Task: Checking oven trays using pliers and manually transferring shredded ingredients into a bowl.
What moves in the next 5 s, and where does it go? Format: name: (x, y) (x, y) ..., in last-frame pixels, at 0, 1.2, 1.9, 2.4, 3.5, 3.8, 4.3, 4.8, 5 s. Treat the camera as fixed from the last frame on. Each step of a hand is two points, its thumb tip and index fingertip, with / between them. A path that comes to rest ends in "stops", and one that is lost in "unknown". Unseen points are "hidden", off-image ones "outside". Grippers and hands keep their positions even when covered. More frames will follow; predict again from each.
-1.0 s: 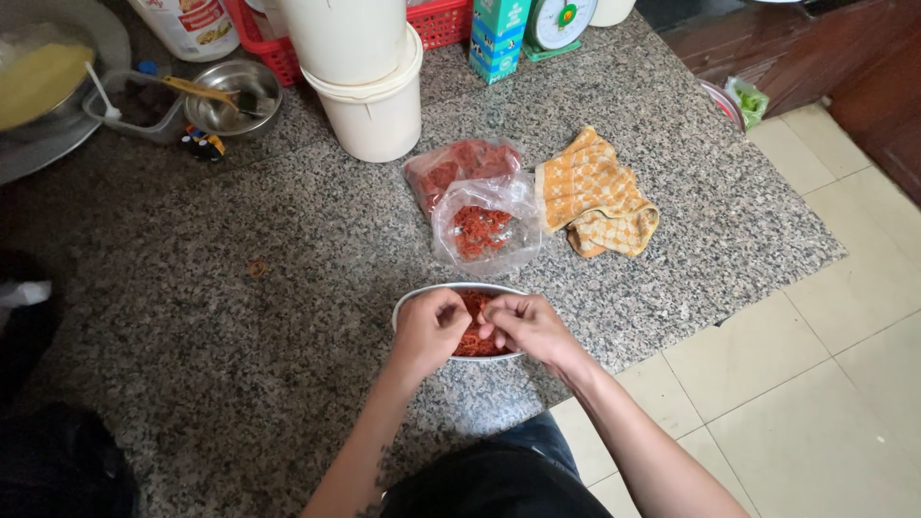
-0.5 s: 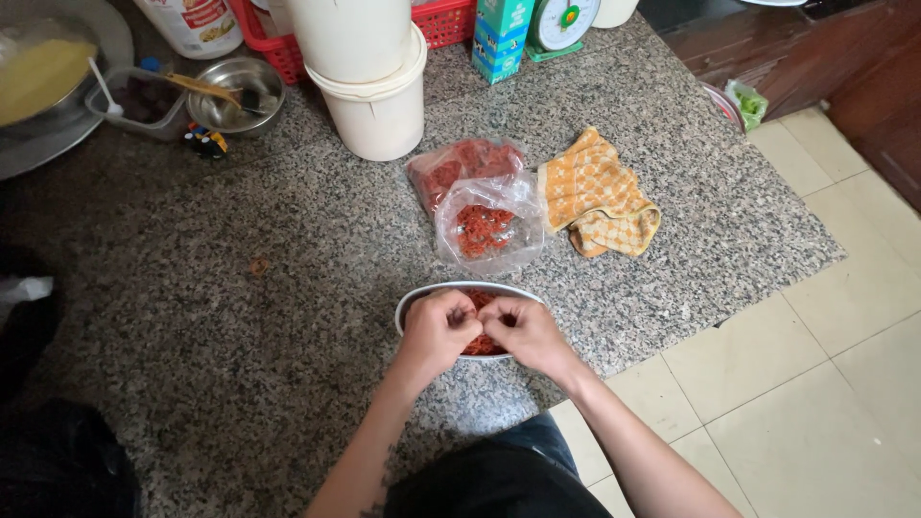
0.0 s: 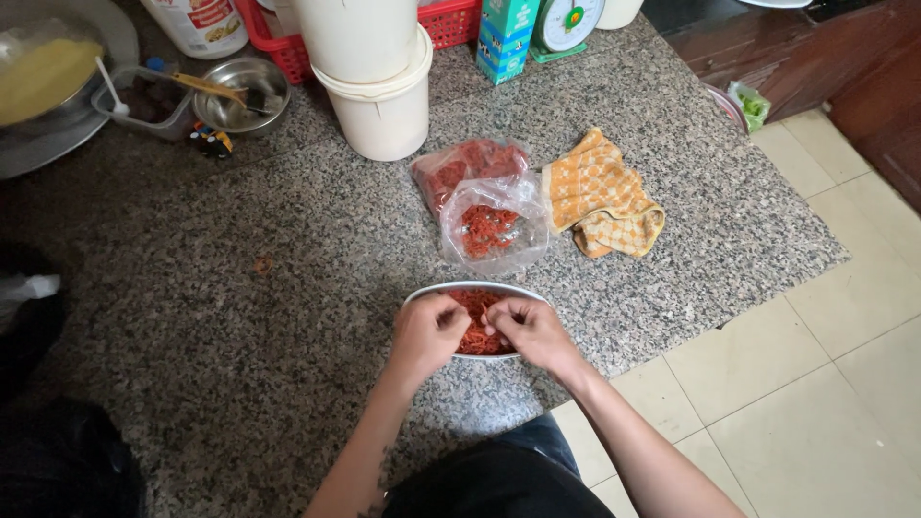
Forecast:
left hand: (466, 319)/(463, 319) (479, 315)/(481, 303) (466, 316)/(469, 313) (476, 315)/(478, 312) (460, 314)/(458, 313) (458, 319)/(456, 316) (488, 322)/(491, 316) (457, 322)/(459, 317) (457, 329)/(463, 322)
right hand: (492, 320)/(480, 327) (485, 310)/(480, 300) (493, 318)/(488, 314) (487, 323)/(479, 322) (490, 325)/(482, 325) (491, 310)/(490, 317) (524, 274)/(483, 283) (500, 294)/(487, 294) (489, 333)/(487, 321)

